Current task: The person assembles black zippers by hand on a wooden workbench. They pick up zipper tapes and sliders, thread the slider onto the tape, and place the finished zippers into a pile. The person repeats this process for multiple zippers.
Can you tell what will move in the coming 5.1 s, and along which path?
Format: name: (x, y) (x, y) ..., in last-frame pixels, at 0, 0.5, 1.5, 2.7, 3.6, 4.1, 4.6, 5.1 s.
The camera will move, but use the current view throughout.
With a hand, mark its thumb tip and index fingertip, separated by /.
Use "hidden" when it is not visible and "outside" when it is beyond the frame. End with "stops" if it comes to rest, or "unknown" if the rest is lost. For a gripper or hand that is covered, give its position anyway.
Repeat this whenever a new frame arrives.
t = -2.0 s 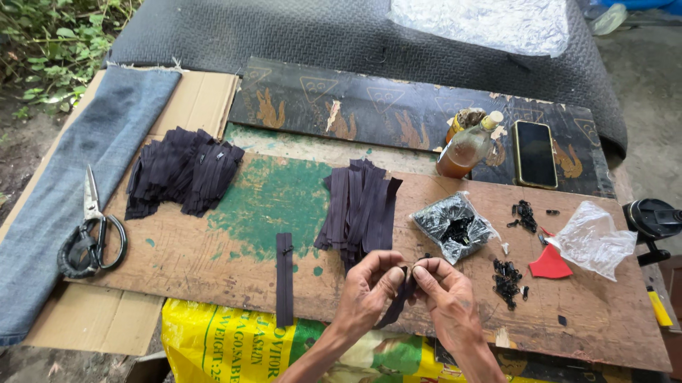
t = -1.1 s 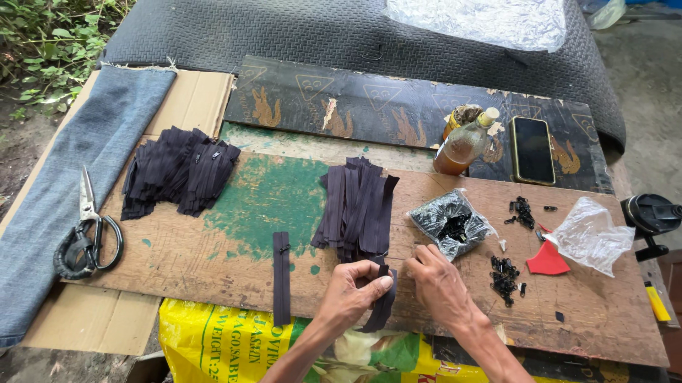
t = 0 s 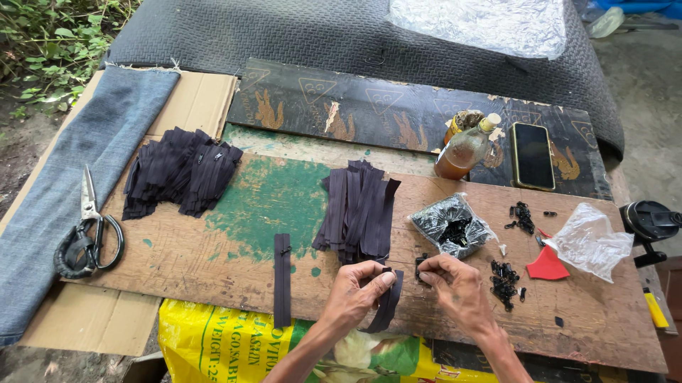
black zipper tape: (390, 300) (405, 304) (402, 314) (407, 304) stops
small black zipper slider: (419, 270) (422, 273) (415, 286) (410, 276) (416, 287) stops
left hand: (393, 276)/(394, 281) (406, 282)/(411, 281) (410, 287)/(412, 294) (406, 279)/(409, 285) (410, 289)/(410, 293) (409, 285)/(414, 287) stops
right hand: (426, 277)/(420, 268) (437, 277)/(431, 270) (422, 288)/(418, 282) (424, 290)/(423, 260) (419, 306)/(415, 297) (422, 297)/(420, 277) (422, 296)/(419, 279) (424, 294)/(420, 283)

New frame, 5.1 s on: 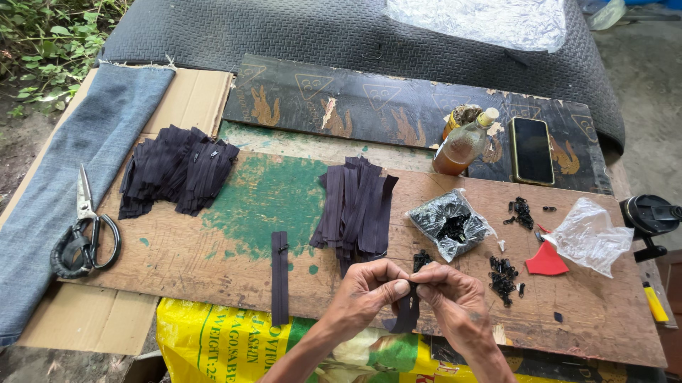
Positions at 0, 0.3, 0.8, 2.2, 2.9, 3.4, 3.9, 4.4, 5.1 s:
black zipper tape: (407, 305) (405, 303) (410, 307) (399, 294) (405, 289) (344, 298) (263, 274) (260, 266) (270, 270)
small black zipper slider: (412, 285) (411, 283) (412, 284) (401, 276) (406, 275) (348, 264) (299, 255) (257, 247) (271, 238)
left hand: (406, 286)/(408, 286) (404, 283)/(406, 283) (406, 283)/(410, 285) (401, 255)/(401, 265) (403, 258)/(401, 270) (344, 249)/(348, 258) (265, 241)/(252, 228) (264, 281)/(263, 262) (387, 256)/(380, 232)
right hand: (421, 292)/(417, 281) (417, 286)/(413, 276) (419, 289)/(421, 282) (406, 284)/(405, 269) (415, 271)/(410, 267) (401, 285)/(398, 267) (380, 293)/(377, 281) (374, 256)/(376, 240) (412, 189)/(412, 187)

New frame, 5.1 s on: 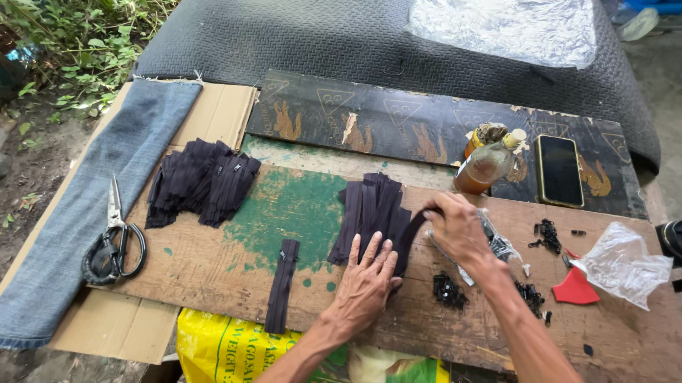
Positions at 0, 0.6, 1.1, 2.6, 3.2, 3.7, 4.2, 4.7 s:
black zipper tape: (408, 236) (442, 298) (430, 317) (424, 320) (398, 317) (393, 311) (393, 312) (402, 322)
left hand: (398, 280)/(392, 254) (439, 312)/(444, 289) (431, 323)/(433, 306) (423, 313)/(424, 306) (403, 291)/(398, 298) (397, 291)/(398, 292) (396, 293)/(398, 294) (404, 298)/(407, 301)
right hand: (425, 212)/(426, 211) (454, 290)/(453, 268) (439, 309)/(436, 296) (441, 292)/(435, 289) (446, 299)/(441, 295) (438, 300)/(437, 299) (429, 301)/(426, 292) (440, 303)/(434, 297)

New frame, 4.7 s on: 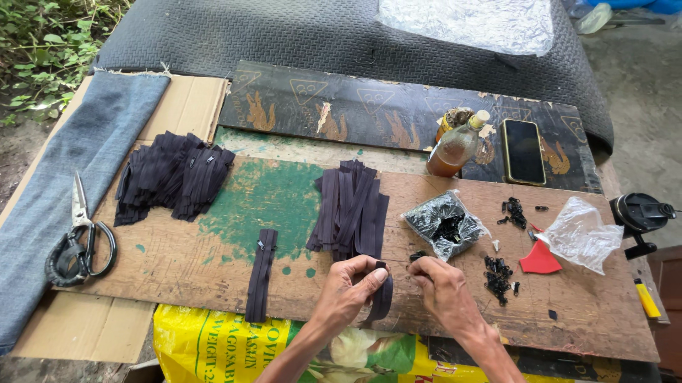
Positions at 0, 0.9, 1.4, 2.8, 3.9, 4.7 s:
black zipper tape: (384, 294) (400, 307) (398, 308) (393, 288) (397, 295) (396, 297)
small black zipper slider: (410, 270) (411, 278) (411, 281) (389, 262) (397, 275) (397, 283)
left hand: (385, 272)/(388, 275) (405, 283)/(408, 287) (403, 286)/(406, 290) (390, 268)/(394, 272) (391, 282)/(396, 285) (394, 287)/(398, 287)
right hand: (420, 277)/(414, 272) (424, 278)/(419, 271) (422, 282)/(417, 274) (411, 273)/(402, 255) (411, 292)/(412, 267) (407, 300)/(402, 292)

